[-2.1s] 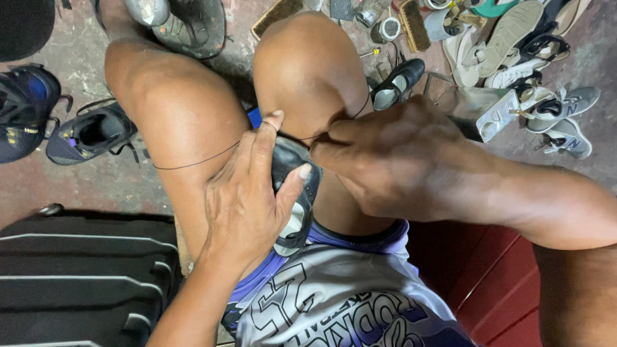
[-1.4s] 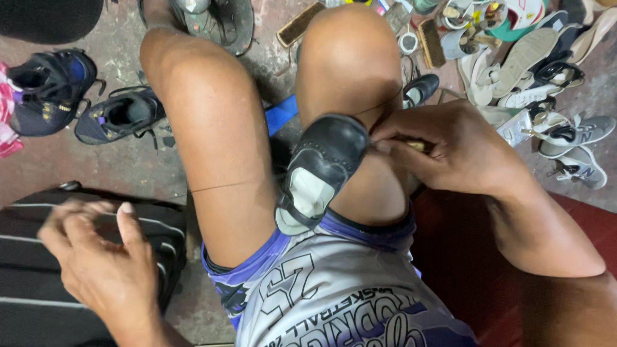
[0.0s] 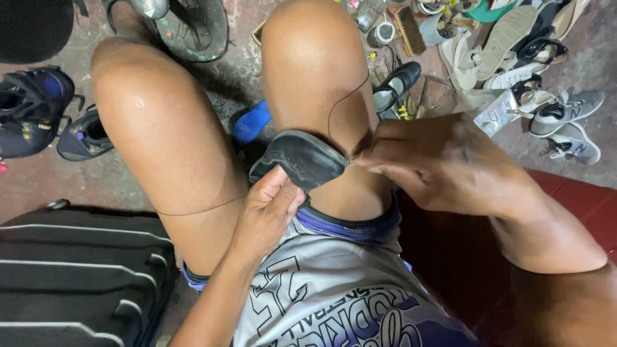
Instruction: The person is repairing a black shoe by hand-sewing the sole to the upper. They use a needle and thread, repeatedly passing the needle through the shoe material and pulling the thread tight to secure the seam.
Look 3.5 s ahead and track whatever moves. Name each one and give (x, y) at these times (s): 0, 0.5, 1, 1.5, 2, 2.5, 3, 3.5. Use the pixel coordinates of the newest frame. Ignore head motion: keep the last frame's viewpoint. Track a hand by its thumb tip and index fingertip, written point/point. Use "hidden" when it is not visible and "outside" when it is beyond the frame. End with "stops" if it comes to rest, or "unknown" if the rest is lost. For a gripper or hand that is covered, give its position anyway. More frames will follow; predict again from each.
black strap shoe: (299, 162) (312, 157) (331, 150) (309, 157) (303, 160) (301, 153) (285, 165) (289, 162)
sewing awl with yellow handle: (355, 161) (359, 161) (354, 164) (350, 167) (349, 161) (349, 154) (348, 147) (388, 142)
black thread: (207, 209) (226, 208) (236, 186) (221, 197) (215, 200) (211, 197) (210, 197) (339, 146)
left hand: (298, 176)/(315, 168) (313, 185)/(317, 193) (326, 179)/(326, 193) (313, 186)/(326, 182) (308, 186)/(323, 183) (300, 183)/(312, 169) (281, 188)/(292, 179) (259, 192)/(238, 170)
right hand: (369, 168)/(365, 161) (381, 170)/(366, 159) (402, 164)/(390, 156) (375, 173)/(360, 167) (370, 177)/(358, 172) (375, 162)/(358, 156) (333, 161)/(387, 137) (372, 163)/(423, 140)

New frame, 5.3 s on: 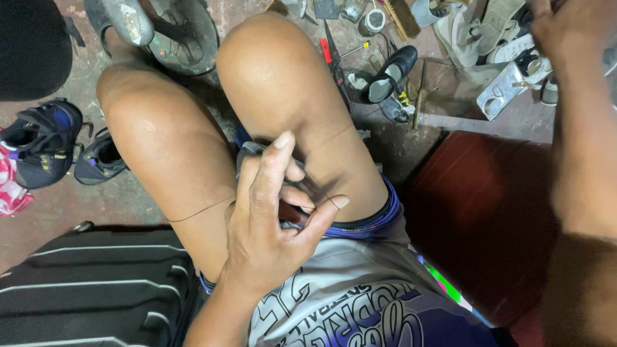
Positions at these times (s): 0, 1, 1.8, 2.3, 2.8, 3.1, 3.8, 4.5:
black strap shoe: (253, 156) (260, 179) (260, 176) (264, 179) (258, 168) (260, 171) (269, 181) (269, 181)
sewing awl with yellow handle: hidden (323, 155) (320, 140) (334, 150) (276, 143) (272, 146) (333, 135) (336, 117)
black thread: (323, 200) (235, 207) (229, 211) (218, 178) (211, 174) (211, 183) (215, 188) (210, 191)
left hand: (339, 201)/(280, 136) (213, 232)/(201, 267) (209, 234)/(180, 226) (248, 195)/(240, 223) (231, 210)/(224, 212) (254, 200)/(244, 211) (252, 208)/(237, 236) (167, 220)/(134, 221)
right hand: outside/(534, 4) (284, 179)/(280, 148) (280, 175)/(275, 128) (307, 199)/(280, 111) (263, 183)/(240, 129) (261, 181)/(239, 135) (300, 163)/(312, 151) (342, 86)/(316, 114)

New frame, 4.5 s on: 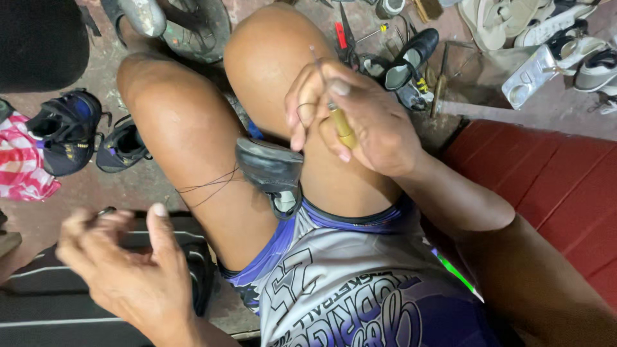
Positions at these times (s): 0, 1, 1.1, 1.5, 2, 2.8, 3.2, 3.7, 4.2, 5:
black strap shoe: (273, 173) (259, 163) (259, 163) (263, 166) (263, 166) (274, 175) (277, 178) (274, 170) stops
sewing awl with yellow handle: (336, 114) (333, 170) (332, 170) (278, 153) hidden hidden hidden hidden hidden (295, 159)
black thread: (212, 185) (185, 203) stops
left hand: (171, 213)/(139, 213) (290, 171)/(237, 108) (290, 170)/(235, 108) (287, 170)/(232, 113) (278, 158)/(234, 111) (284, 164)/(262, 138) (291, 164)/(268, 141) (290, 165)/(263, 135) (295, 169)/(264, 148) (295, 169)/(271, 142)
right hand: (342, 82)/(317, 111) (311, 167)/(280, 154) (311, 168)/(280, 153) (316, 169)/(287, 149) (309, 159)/(289, 144) (351, 161)/(302, 145) (324, 156)/(298, 151) (309, 151)/(307, 152) (354, 154)/(296, 152) (343, 143)/(302, 143)

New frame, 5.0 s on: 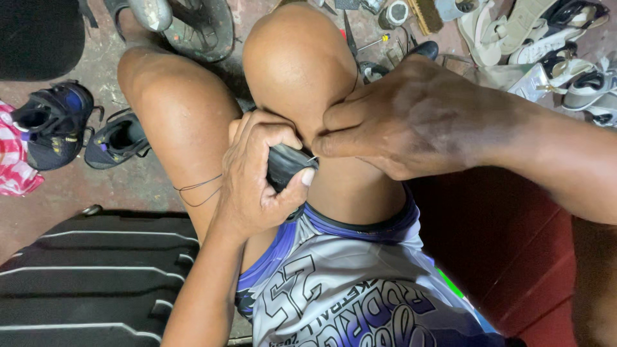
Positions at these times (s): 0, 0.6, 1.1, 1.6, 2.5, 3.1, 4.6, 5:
black strap shoe: (288, 169) (281, 180) (289, 164) (298, 151) (289, 159) (288, 153) (307, 145) (287, 156)
sewing awl with yellow handle: (313, 158) (317, 163) (360, 157) (345, 148) (383, 136) (338, 152) hidden (324, 157)
black thread: (198, 193) (198, 193) (198, 193) (198, 193) (223, 213) (190, 216) (215, 192) (197, 205)
left hand: (313, 168)/(291, 138) (270, 183)/(223, 146) (257, 180)/(254, 127) (269, 173)/(276, 122) (146, 248)/(159, 241) (284, 173)/(299, 162) (310, 173)/(318, 178) (283, 183)/(297, 173)
right hand: (365, 144)/(322, 142) (334, 166)/(316, 153) (339, 166)/(331, 154) (354, 152)/(347, 142) (361, 147)/(351, 138) (358, 154)/(345, 147) (360, 167)/(347, 152) (345, 160)/(346, 153)

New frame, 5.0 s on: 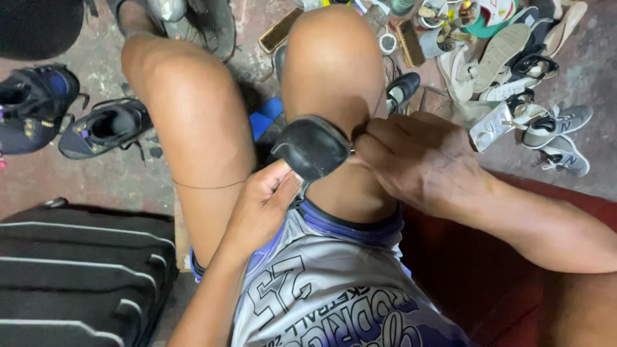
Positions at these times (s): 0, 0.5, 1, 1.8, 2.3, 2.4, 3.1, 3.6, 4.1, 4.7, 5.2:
black strap shoe: (308, 151) (295, 161) (307, 145) (305, 144) (310, 139) (310, 143) (326, 153) (302, 161) (292, 164) (301, 164) (290, 164)
sewing awl with yellow handle: (353, 151) (422, 125) (409, 164) (416, 173) (493, 74) (486, 82) (403, 162) (347, 145) (339, 143) (316, 152) (312, 146)
black thread: (212, 187) (361, 138) (376, 167) (364, 181) (350, 147) (351, 145) (362, 148) (248, 191) (243, 186) (239, 164) (228, 175)
left hand: (301, 177)/(314, 169) (278, 185)/(286, 173) (361, 184)/(358, 165) (356, 185)/(364, 127) (362, 184)/(335, 111) (361, 187)/(332, 112) (307, 178)/(300, 142) (218, 206)/(203, 244) (233, 209)/(218, 192) (265, 183)/(261, 203) (278, 193)/(262, 193)
right hand: (372, 157)/(376, 149) (381, 143)/(434, 127) (374, 186)/(420, 160) (369, 182)/(374, 170) (474, 77)/(487, 77) (510, 68)/(525, 64) (395, 166)/(378, 137) (305, 162)/(309, 119) (300, 168)/(303, 112) (300, 180)/(290, 113) (286, 173)/(274, 124)

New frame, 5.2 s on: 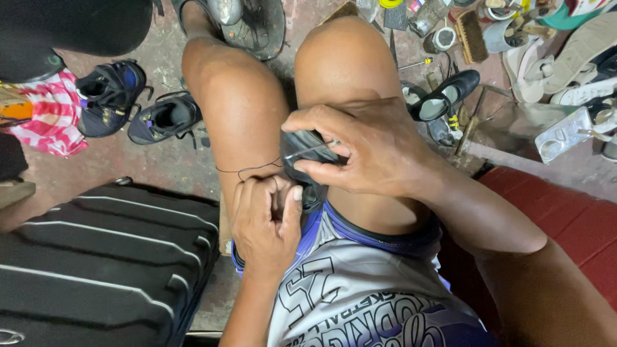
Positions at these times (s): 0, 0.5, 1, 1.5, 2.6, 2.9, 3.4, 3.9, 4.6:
black strap shoe: (307, 162) (308, 170) (315, 171) (315, 171) (328, 150) (326, 151) (320, 160) (313, 170) (333, 149)
sewing awl with yellow handle: (330, 144) (342, 145) (384, 132) (434, 116) (348, 144) (350, 139) (341, 142) (390, 140) (446, 137)
black thread: (253, 169) (259, 171) (260, 173) (369, 108) (373, 105) (373, 105) (373, 105) (373, 105) (251, 205)
left hand: (298, 188)/(283, 188) (292, 189)/(277, 210) (281, 186)/(268, 210) (264, 177)/(207, 143) (337, 154)/(319, 104) (334, 151)/(321, 106) (340, 157)/(318, 111) (326, 176)/(291, 126) (223, 226)/(215, 223)
right hand: (304, 169)/(292, 122) (315, 174)/(305, 124) (346, 115)/(358, 140) (431, 95)/(401, 88) (378, 155)/(355, 133) (387, 161)/(362, 132) (382, 156)/(347, 135) (358, 155)/(374, 153) (421, 146)/(411, 137)

